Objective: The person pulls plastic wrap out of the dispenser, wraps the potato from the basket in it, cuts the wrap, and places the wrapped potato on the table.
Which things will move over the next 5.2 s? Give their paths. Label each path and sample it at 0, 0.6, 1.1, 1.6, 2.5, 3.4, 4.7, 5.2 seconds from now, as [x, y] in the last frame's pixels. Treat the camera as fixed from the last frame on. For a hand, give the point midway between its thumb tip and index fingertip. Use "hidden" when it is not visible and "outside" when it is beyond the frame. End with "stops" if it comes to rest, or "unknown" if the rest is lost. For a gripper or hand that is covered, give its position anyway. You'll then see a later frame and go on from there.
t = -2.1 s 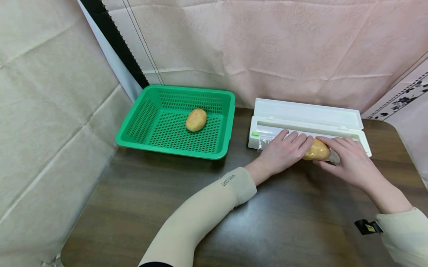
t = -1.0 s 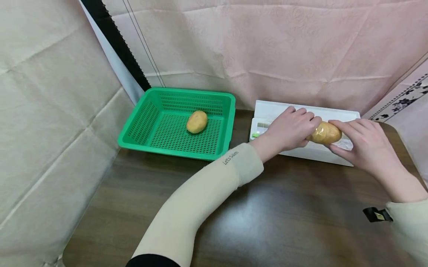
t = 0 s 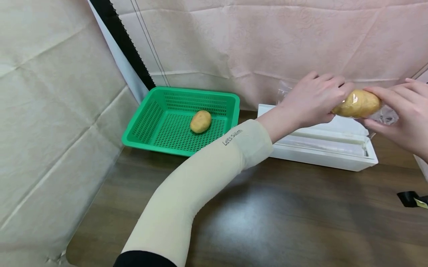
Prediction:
yellow potato: [356, 104] [358, 146] [326, 192] [312, 188] [308, 186] stops
clear plastic wrap sheet: [348, 113] [347, 143] [321, 174] [311, 174] [307, 173] [304, 179] [297, 179] [297, 179]
left hand: [341, 100] [340, 137] [314, 188] [303, 186] [301, 185] [263, 148] [263, 139] [262, 139]
right hand: [362, 103] [365, 144] [332, 192] [317, 188] [314, 188] [316, 192] [294, 160] [274, 147]

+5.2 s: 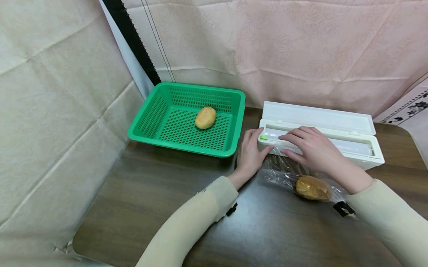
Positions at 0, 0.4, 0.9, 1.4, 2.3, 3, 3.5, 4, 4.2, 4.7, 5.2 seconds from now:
small green slide cutter: [263, 137] [263, 137] [264, 138] [267, 138] [289, 141] [339, 149] [353, 151] [354, 151] [359, 151] [373, 154] [380, 157]
right hand: [279, 145] [266, 139] [264, 138] [269, 138] [291, 141] [343, 151] [354, 152] [355, 152] [360, 151] [375, 154] [372, 153]

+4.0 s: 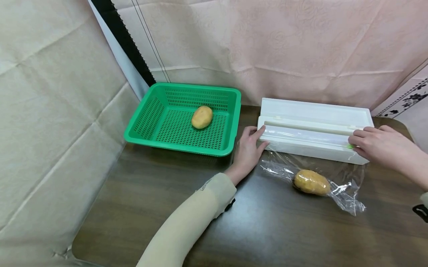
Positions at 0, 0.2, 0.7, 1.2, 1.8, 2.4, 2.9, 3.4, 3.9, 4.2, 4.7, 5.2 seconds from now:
clear plastic wrap sheet: [314, 174] [314, 174] [314, 174] [314, 174] [314, 174] [315, 174] [316, 176] [316, 185] stops
small green slide cutter: [350, 146] [356, 146] [370, 148] [377, 151] hidden hidden [378, 149] stops
left hand: [266, 134] [265, 134] [265, 134] [266, 133] [267, 136] [270, 147] [271, 153] [270, 173] [266, 190] [263, 190] [262, 188] [266, 184]
right hand: [352, 147] [357, 146] [372, 148] [369, 147] [354, 149] [364, 160] [372, 178] [368, 200] [360, 212] [360, 213] [357, 215] [332, 188]

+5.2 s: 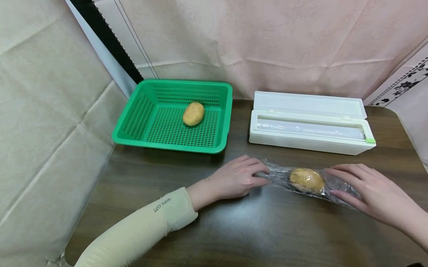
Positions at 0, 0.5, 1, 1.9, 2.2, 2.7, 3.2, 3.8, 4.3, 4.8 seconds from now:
yellow potato: [307, 180] [306, 180] [309, 181] [309, 179] [309, 178] [308, 175] [307, 175] [306, 176] [303, 175] [300, 174]
clear plastic wrap sheet: [310, 182] [307, 182] [309, 181] [310, 179] [310, 178] [309, 175] [307, 175] [307, 175] [305, 173] [301, 172]
left hand: [261, 182] [292, 178] [303, 180] [301, 177] [302, 176] [300, 174] [303, 173] [303, 174] [299, 175] [296, 173]
right hand: [326, 182] [310, 180] [309, 181] [312, 179] [313, 178] [315, 173] [316, 175] [313, 175] [310, 175] [307, 175]

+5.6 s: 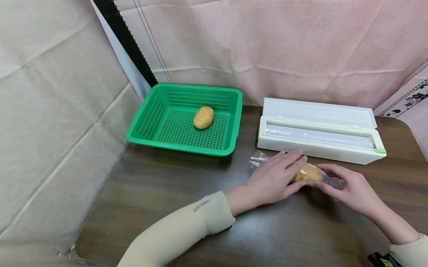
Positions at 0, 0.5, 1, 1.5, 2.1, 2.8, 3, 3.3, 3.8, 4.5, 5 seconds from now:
yellow potato: [306, 174] [308, 169] [305, 166] [304, 164] [303, 162] [302, 160] [303, 159] [299, 158] [299, 155] [297, 156] [294, 159]
clear plastic wrap sheet: [308, 174] [308, 169] [305, 166] [304, 165] [305, 164] [303, 163] [303, 162] [302, 161] [302, 158] [299, 158] [298, 160]
left hand: [305, 172] [302, 170] [297, 166] [289, 154] [283, 150] [277, 145] stops
right hand: [314, 176] [317, 172] [316, 170] [316, 168] [315, 167] [314, 165] [314, 164] [311, 164] [310, 161] [308, 161] [306, 164]

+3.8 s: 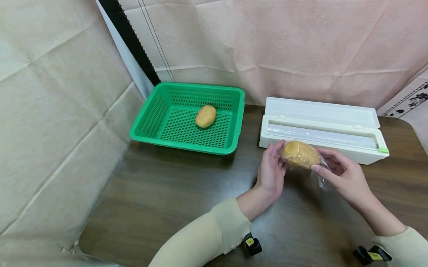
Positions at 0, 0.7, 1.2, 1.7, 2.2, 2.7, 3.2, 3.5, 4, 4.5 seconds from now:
yellow potato: [301, 154] [299, 155] [296, 158] [290, 165] [282, 172] [280, 175] [281, 174] [282, 174] [282, 172] [281, 166]
clear plastic wrap sheet: [304, 157] [301, 157] [300, 159] [297, 167] [289, 174] [287, 175] [294, 177] [297, 178] [295, 174] [293, 168]
left hand: [279, 142] [277, 142] [279, 142] [281, 153] [274, 169] [262, 172] [269, 171] [283, 172] [285, 173] [282, 168]
right hand: [312, 160] [310, 160] [308, 163] [301, 169] [292, 174] [290, 175] [303, 179] [306, 185] [299, 192] [295, 186]

